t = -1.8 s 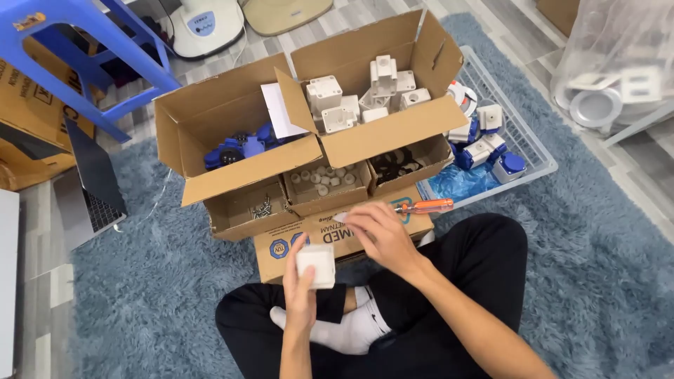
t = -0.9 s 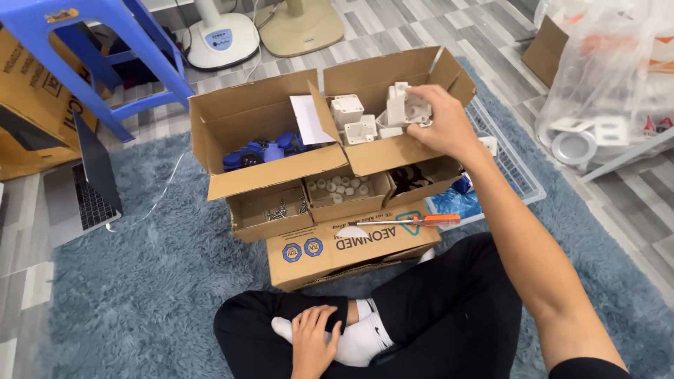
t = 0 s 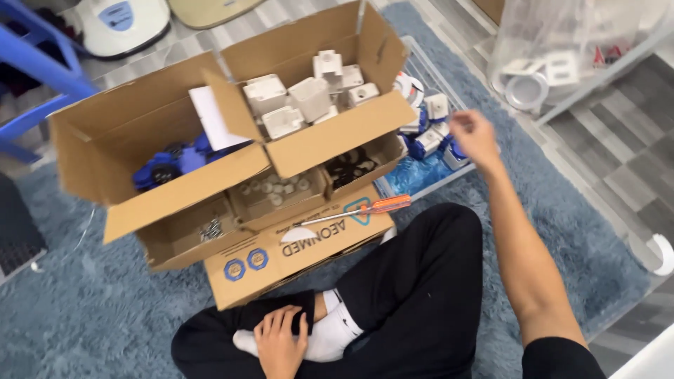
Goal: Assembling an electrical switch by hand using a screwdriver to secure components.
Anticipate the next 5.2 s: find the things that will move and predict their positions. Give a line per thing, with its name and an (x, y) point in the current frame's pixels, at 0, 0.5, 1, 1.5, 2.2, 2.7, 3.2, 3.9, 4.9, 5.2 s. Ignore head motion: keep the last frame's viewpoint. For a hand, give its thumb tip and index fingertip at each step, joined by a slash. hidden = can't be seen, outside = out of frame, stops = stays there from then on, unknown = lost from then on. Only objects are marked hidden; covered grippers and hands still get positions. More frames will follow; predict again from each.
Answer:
white and blue electrical socket: (454, 156) (457, 146) (461, 135) (366, 229) (284, 264) stops
left hand: (303, 314)/(299, 310) (302, 307)/(300, 306) (309, 305)/(307, 302) (303, 309)/(298, 296) (279, 265)/(276, 251) (292, 257)/(263, 266) (286, 260)/(279, 251) (297, 258)/(277, 254) (236, 228)/(249, 213) (246, 222)/(254, 213)
right hand: (452, 124)/(452, 116) (454, 150)/(456, 142) (458, 151)/(473, 130) (370, 250)/(379, 218) (292, 277)/(283, 251) (292, 273)/(283, 248) (290, 276)/(283, 249) stops

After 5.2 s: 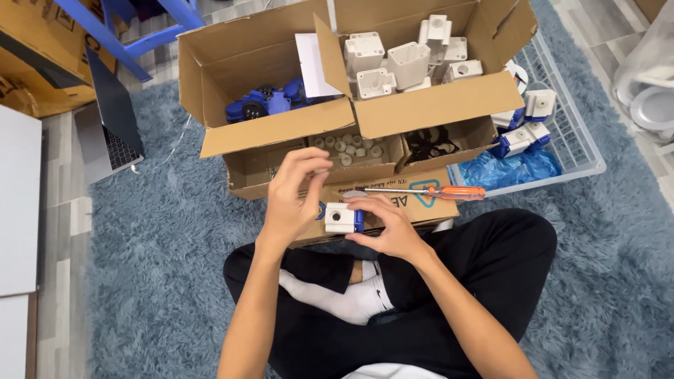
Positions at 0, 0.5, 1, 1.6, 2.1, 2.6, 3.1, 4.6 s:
white and blue electrical socket: (343, 219) (344, 217) (342, 216) (337, 207) stops
orange-handled screwdriver: (436, 193) (436, 193) (432, 191) (452, 221) (439, 222) stops
left hand: (323, 170)/(333, 162) (336, 193)/(337, 174) (357, 229)/(355, 201) (353, 217)/(344, 195) stops
right hand: (345, 236)/(346, 206) (347, 235)/(350, 201) (443, 200)/(447, 181) (481, 225)/(477, 216) (466, 224)/(460, 214) (467, 212)/(463, 219) (459, 234)/(463, 220) (462, 220)/(454, 216)

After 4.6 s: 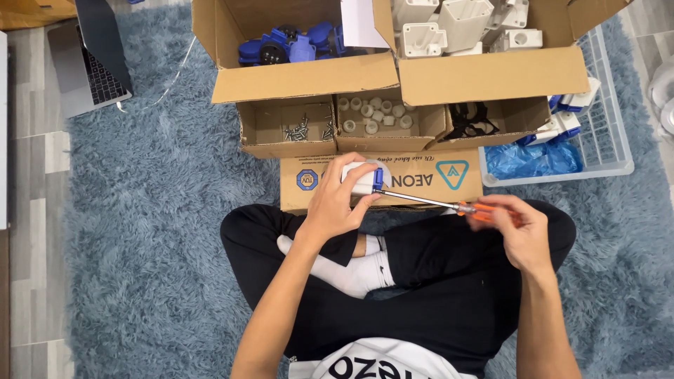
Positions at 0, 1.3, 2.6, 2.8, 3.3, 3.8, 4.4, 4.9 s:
right hand: (491, 206)/(481, 201) (485, 223)/(491, 201) (491, 224)/(501, 210) (505, 203)/(489, 194) (494, 218)/(502, 204) (491, 216)/(494, 205) (504, 198)/(489, 193) (507, 216)/(503, 205)

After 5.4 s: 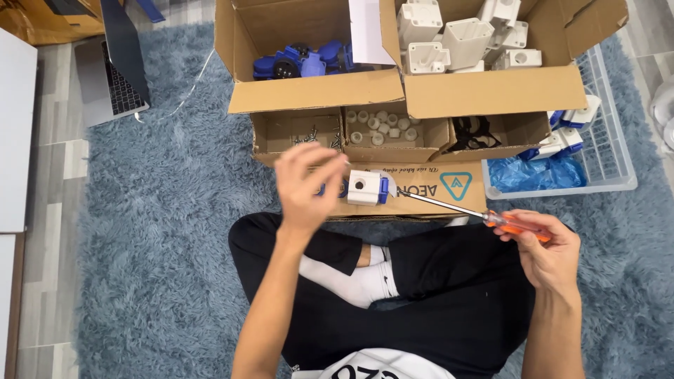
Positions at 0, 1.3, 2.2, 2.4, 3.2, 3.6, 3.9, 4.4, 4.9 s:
white and blue electrical socket: (368, 187) (368, 187) (369, 192) (366, 198) stops
orange-handled screwdriver: (491, 218) (499, 216) (487, 219) (481, 221) (468, 224) stops
left hand: (340, 162)/(344, 160) (321, 154)/(299, 136) (375, 206)/(370, 187) (371, 209)/(377, 185) (388, 218)/(384, 195) stops
right hand: (520, 232)/(517, 216) (534, 231)/(529, 218) (532, 224)/(521, 219) (526, 224)/(514, 219) (513, 222)/(495, 219) (491, 236)/(489, 224) (489, 239)/(491, 216) (491, 240)/(497, 226) (489, 237)/(488, 221)

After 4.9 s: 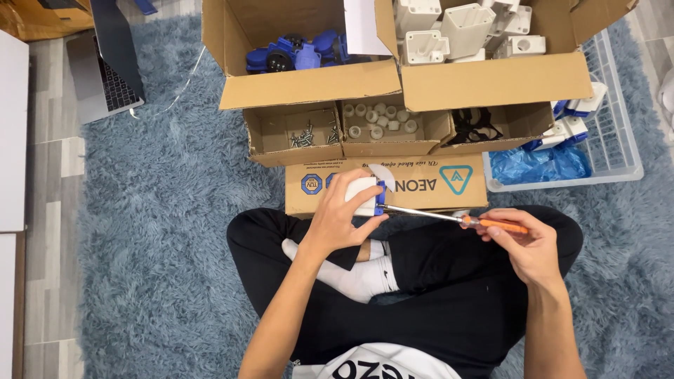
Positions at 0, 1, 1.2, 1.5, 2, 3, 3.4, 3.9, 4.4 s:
left hand: (386, 214)/(380, 190) (386, 213)/(380, 189) (386, 213)/(381, 189) (386, 213)/(384, 188) (387, 213)/(386, 189) (375, 205)/(385, 189) stops
right hand: (489, 231)/(489, 215) (494, 214)/(479, 216) (488, 225)/(485, 216) (483, 237)/(489, 214) (489, 236)/(491, 222) (491, 232)/(490, 220) (492, 229)/(492, 220) (497, 224)/(492, 216) (496, 234)/(498, 222)

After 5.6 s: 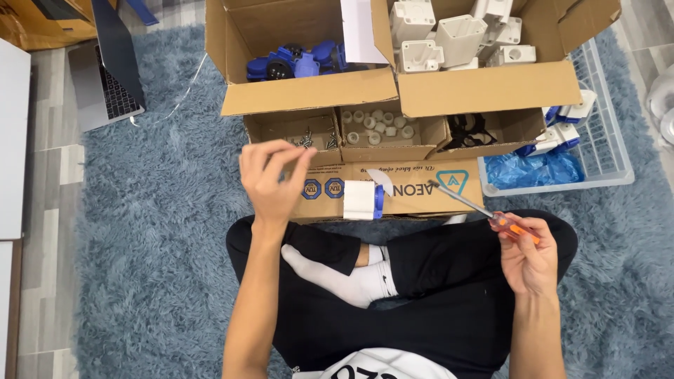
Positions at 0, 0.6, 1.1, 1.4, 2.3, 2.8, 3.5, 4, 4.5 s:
orange-handled screwdriver: (496, 219) (490, 219) (482, 221) (476, 219) (468, 221) stops
left hand: (312, 145)/(302, 152) (383, 211)/(366, 182) (384, 205)/(367, 186) (381, 207)/(370, 196) (375, 206)/(382, 194) stops
right hand: (522, 233)/(522, 224) (530, 229)/(526, 220) (523, 228)/(518, 222) (517, 226)/(511, 219) (498, 229)/(492, 220) (489, 241)/(490, 225) (489, 238)/(498, 214) (492, 228)/(491, 223) (493, 220)/(484, 216)

